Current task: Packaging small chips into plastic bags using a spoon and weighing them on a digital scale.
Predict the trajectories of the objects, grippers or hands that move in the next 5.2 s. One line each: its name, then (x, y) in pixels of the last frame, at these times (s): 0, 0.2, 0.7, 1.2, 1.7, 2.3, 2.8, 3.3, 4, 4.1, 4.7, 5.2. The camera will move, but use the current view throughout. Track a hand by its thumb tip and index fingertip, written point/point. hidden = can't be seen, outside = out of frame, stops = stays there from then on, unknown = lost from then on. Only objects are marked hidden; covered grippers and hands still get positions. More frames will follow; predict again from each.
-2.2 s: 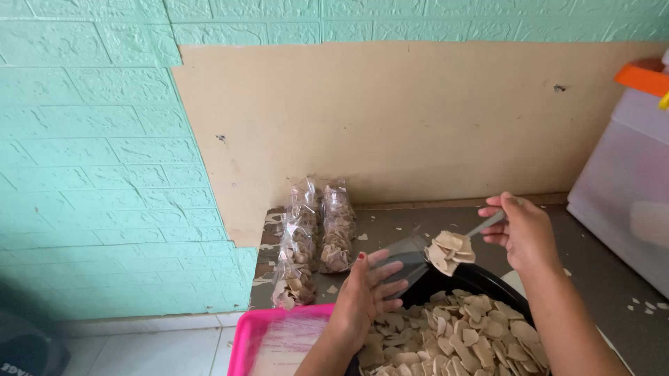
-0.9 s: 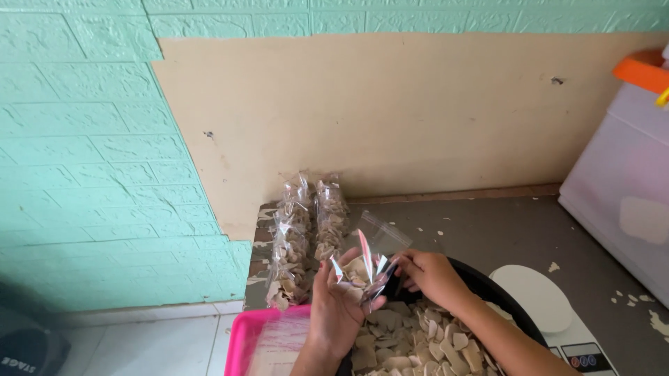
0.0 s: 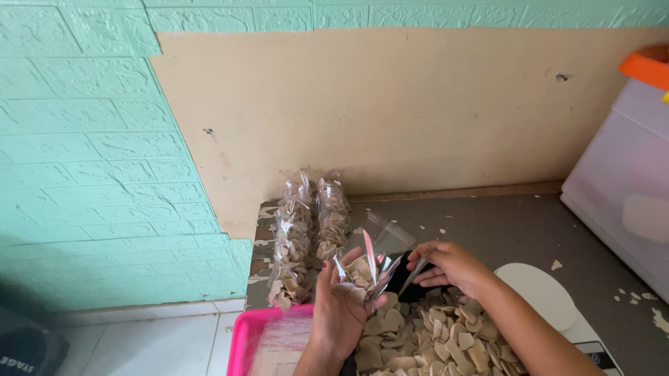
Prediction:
metal spoon: (408, 282) (407, 283) (405, 287) (402, 287) (408, 280) (446, 241) (437, 221) (427, 269) (409, 275) (408, 277) (404, 277) (411, 282)
small clear plastic bag with chips: (371, 259) (371, 259) (369, 257) (367, 257) (360, 257) (375, 265) (379, 267) (363, 258) (356, 256) stops
left hand: (331, 262)/(361, 250) (330, 263)/(361, 249) (329, 262)/(359, 248) (328, 262)/(358, 248) (321, 262)/(349, 246) (342, 260)/(372, 250) (343, 256)/(376, 254) (347, 265)/(354, 244) (333, 261)/(356, 248) stops
right hand: (420, 246)/(411, 259) (419, 246)/(409, 260) (413, 251)/(406, 266) (411, 251)/(404, 265) (424, 242)/(414, 251) (478, 207)/(465, 209) (482, 195)/(460, 196) (433, 234)/(422, 236) (413, 248)/(405, 257) (420, 242)/(411, 251) (418, 245)/(408, 253) (417, 249)/(409, 258)

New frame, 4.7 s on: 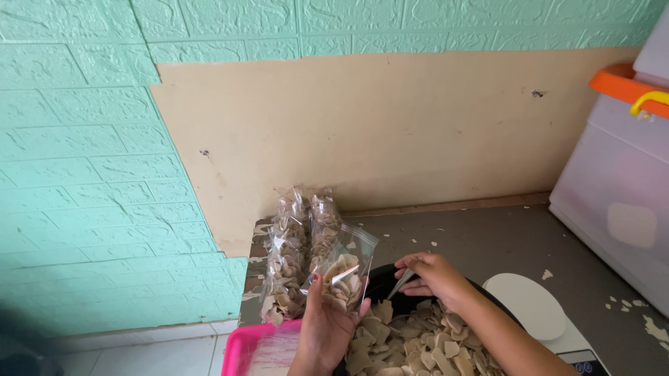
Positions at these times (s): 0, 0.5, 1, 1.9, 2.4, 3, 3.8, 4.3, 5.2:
metal spoon: (394, 290) (400, 294) (400, 294) (415, 275) (407, 212) (379, 223) (406, 279) (398, 299) (396, 303)
small clear plastic bag with chips: (344, 270) (344, 272) (345, 272) (347, 270) (349, 273) (340, 272) (328, 266) (328, 269) (333, 275)
left hand: (319, 275)/(342, 263) (317, 275)/(342, 264) (316, 275)/(341, 265) (315, 270)/(343, 258) (318, 272)/(349, 259) (306, 272)/(341, 259) (310, 276)/(326, 260) (317, 283)/(321, 253) (311, 281)/(327, 255)
right hand: (406, 257)/(398, 266) (405, 262)/(398, 271) (406, 262)/(399, 273) (427, 240)/(416, 246) (430, 172)/(419, 179) (399, 185)/(385, 186) (408, 257)/(397, 254) (403, 280)/(392, 289) (408, 276)/(398, 280)

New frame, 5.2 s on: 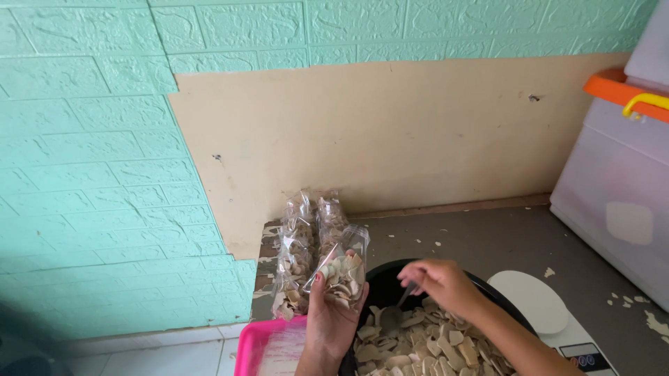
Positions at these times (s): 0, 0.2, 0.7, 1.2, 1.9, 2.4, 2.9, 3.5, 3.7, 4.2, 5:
metal spoon: (402, 298) (395, 307) (396, 300) (406, 298) (425, 221) (378, 219) hidden hidden hidden hidden hidden
small clear plastic bag with chips: (342, 269) (342, 269) (343, 269) (344, 270) (346, 267) (348, 273) (346, 276) (495, 278) (575, 290) (542, 289) (549, 303)
left hand: (321, 275)/(336, 251) (320, 274)/(335, 252) (322, 275)/(338, 253) (323, 273)/(338, 251) (325, 271)/(337, 250) (328, 271)/(342, 251) (321, 270)/(347, 256) (341, 275)/(362, 261) (346, 275)/(363, 263) (343, 275)/(357, 265) (338, 276)/(352, 266)
right hand: (413, 271)/(403, 276) (401, 296)/(390, 295) (408, 264)/(399, 276) (420, 259)/(410, 270) (455, 181)/(442, 190) (388, 169)/(380, 185) (368, 255)/(352, 236) (511, 267)/(513, 268) (586, 268)/(594, 277) (556, 293)/(564, 305) (623, 287)/(621, 291)

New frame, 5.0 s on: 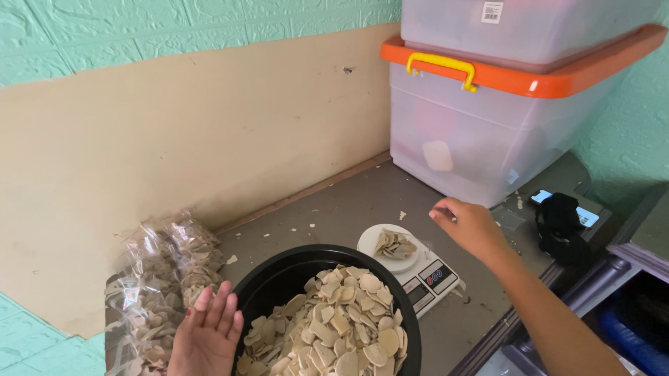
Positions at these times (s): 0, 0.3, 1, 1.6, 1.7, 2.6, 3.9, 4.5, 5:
metal spoon: hidden hidden hidden (398, 217) (357, 240) hidden hidden hidden (293, 278)
small clear plastic bag with chips: (396, 245) (396, 245) (393, 238) (305, 211) (249, 247) (192, 294) stops
left hand: (191, 310)/(210, 291) (191, 312)/(210, 291) (252, 327)/(263, 315) (169, 352)/(173, 327) (179, 340)/(166, 302) (208, 310)/(186, 291) (155, 341)/(160, 346) outside (201, 310)/(163, 276)
right hand: (434, 213)/(435, 216) (430, 223)/(432, 226) (416, 241)/(426, 240) (321, 186)/(326, 185) (275, 212)/(272, 209) (225, 258)/(207, 256) (226, 279)/(209, 278) (215, 293)/(200, 294) (245, 225)/(231, 228)

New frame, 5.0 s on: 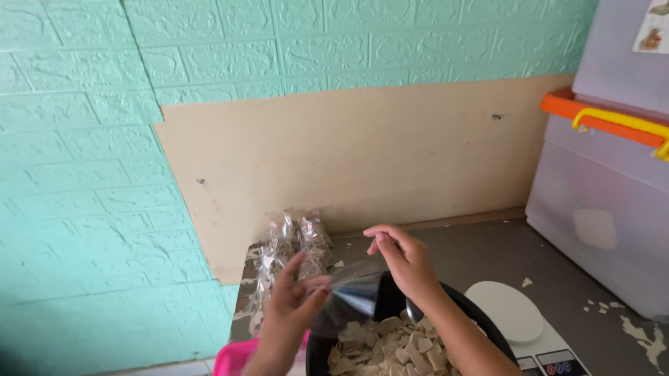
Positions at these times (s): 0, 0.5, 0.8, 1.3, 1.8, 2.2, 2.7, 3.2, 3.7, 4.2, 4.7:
metal spoon: (408, 298) (403, 278) (421, 234) (419, 227) (406, 234) (384, 243) (370, 270) (368, 259) (355, 250) (370, 253) (379, 265)
empty clear plastic bag: (345, 296) (367, 287) (365, 294) (363, 295) (331, 285) (331, 292) (328, 290) (337, 279) (325, 296) (338, 282) (352, 290)
left hand: (326, 294)/(305, 255) (352, 282)/(350, 270) (353, 287)/(351, 280) (347, 282)/(352, 279) (339, 283)/(345, 266) (348, 290)/(360, 274) (341, 285)/(352, 284) (275, 271)/(331, 256) (289, 272)/(340, 271) (310, 269)/(348, 265) (313, 272)/(341, 262)
right hand: (380, 235)/(365, 235) (406, 222)/(392, 227) (466, 208)/(441, 212) (495, 205)/(464, 207) (473, 208)/(446, 214) (444, 212)/(420, 223) (406, 222)/(386, 237) (406, 222)/(387, 235) (402, 225)/(382, 237) (414, 221)/(394, 236) (419, 219)/(403, 238)

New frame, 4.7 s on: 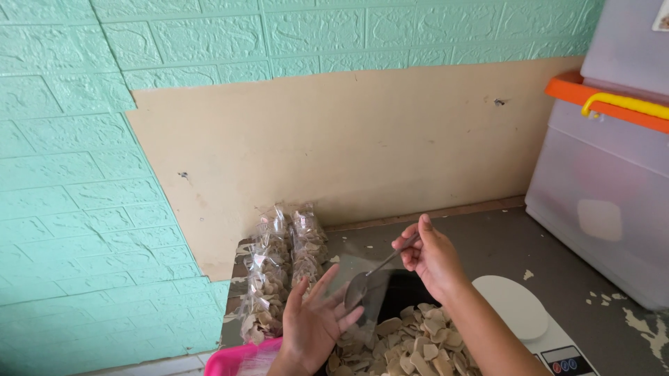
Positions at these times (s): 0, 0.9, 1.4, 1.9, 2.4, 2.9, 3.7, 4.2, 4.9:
metal spoon: (378, 266) (369, 261) (368, 267) (373, 275) (402, 243) (404, 279) (386, 292) (376, 305) (384, 313)
empty clear plastic bag: (350, 296) (334, 272) (347, 276) (350, 283) (346, 276) (341, 274) (340, 277) stops
left hand: (307, 278)/(338, 264) (303, 277)/(335, 264) (309, 280)/(341, 267) (316, 282)/(344, 274) (314, 282)/(337, 276) (313, 285)/(334, 274) (311, 282)/(342, 275) stops
right hand: (422, 216)/(405, 237) (411, 231)/(390, 250) (410, 234)/(384, 251) (412, 235)/(387, 256) (472, 214)/(441, 223) (405, 238)/(402, 264) (388, 257)/(384, 275) (381, 270)/(372, 284) (396, 276)/(388, 289)

